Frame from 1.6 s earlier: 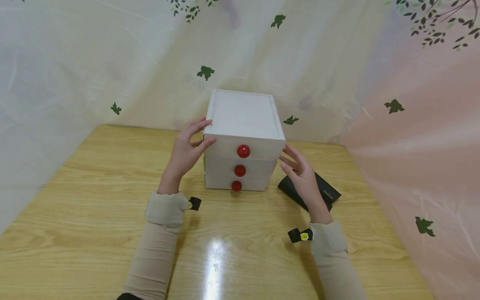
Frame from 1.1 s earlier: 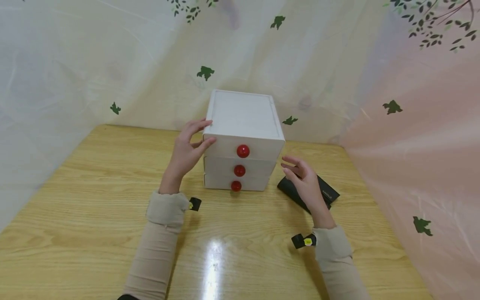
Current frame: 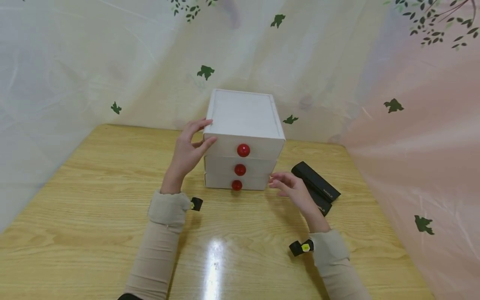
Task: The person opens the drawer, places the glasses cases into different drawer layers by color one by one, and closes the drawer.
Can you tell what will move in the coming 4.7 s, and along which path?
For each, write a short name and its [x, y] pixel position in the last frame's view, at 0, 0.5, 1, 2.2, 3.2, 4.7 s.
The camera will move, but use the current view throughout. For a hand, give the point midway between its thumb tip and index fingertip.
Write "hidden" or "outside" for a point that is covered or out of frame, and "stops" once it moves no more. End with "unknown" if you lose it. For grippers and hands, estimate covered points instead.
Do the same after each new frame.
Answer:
right hand: [273, 178] [267, 181] [258, 186] [243, 188] [237, 184] [238, 185]

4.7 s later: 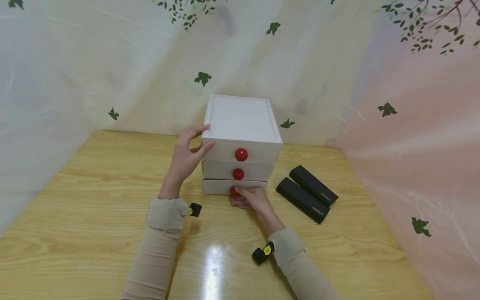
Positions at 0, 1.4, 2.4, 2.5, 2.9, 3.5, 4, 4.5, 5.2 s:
white drawer with red knob: [233, 187] [235, 192] [236, 194] [236, 195] [235, 196] [236, 199] [236, 200] [236, 201] [236, 206]
right hand: [235, 189] [236, 199] [235, 204] [235, 205] [236, 208] [236, 213] [235, 216] [236, 217] [236, 228]

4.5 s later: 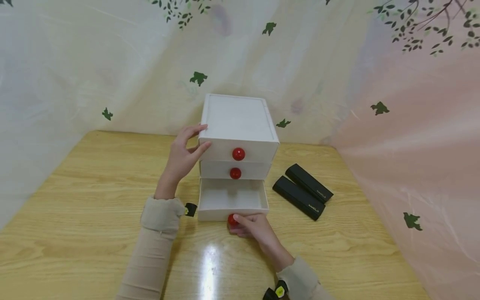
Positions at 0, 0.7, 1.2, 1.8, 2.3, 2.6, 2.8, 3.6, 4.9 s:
white drawer with red knob: [233, 201] [233, 206] [234, 209] [234, 212] [234, 213] stops
right hand: [233, 217] [234, 227] [235, 233] [236, 238] [236, 241] [236, 243] [235, 244] [251, 246] [286, 219]

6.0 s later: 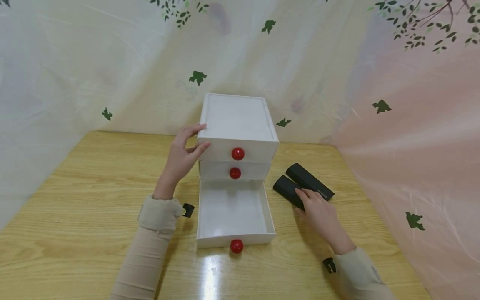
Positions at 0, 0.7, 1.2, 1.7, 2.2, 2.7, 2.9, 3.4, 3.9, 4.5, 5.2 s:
black glasses case: [296, 196] [296, 196] [296, 197] [292, 201] [297, 196] [291, 198] [287, 200] [269, 204] [253, 201] [239, 201] [233, 200]
right hand: [296, 200] [298, 197] [296, 198] [295, 201] [300, 197] [296, 201] [291, 203] [274, 207] [259, 205] [244, 205] [237, 202]

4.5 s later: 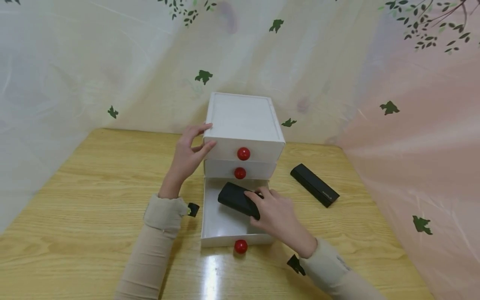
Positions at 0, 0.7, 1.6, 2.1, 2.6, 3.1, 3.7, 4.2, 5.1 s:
black glasses case: [245, 202] [238, 200] [234, 195] [234, 193] [235, 190] stops
right hand: [249, 205] [241, 202] [237, 199] [238, 197] [241, 193] [245, 196] [258, 197] [275, 190] [302, 183]

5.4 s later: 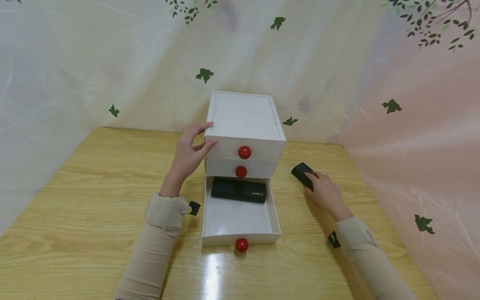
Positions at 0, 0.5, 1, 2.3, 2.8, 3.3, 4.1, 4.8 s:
black glasses case: [310, 181] [311, 181] [310, 186] [300, 193] [289, 204] [267, 204] [236, 208] [234, 212]
right hand: [305, 181] [308, 180] [308, 183] [300, 194] [288, 205] [267, 206] [238, 211] [235, 214]

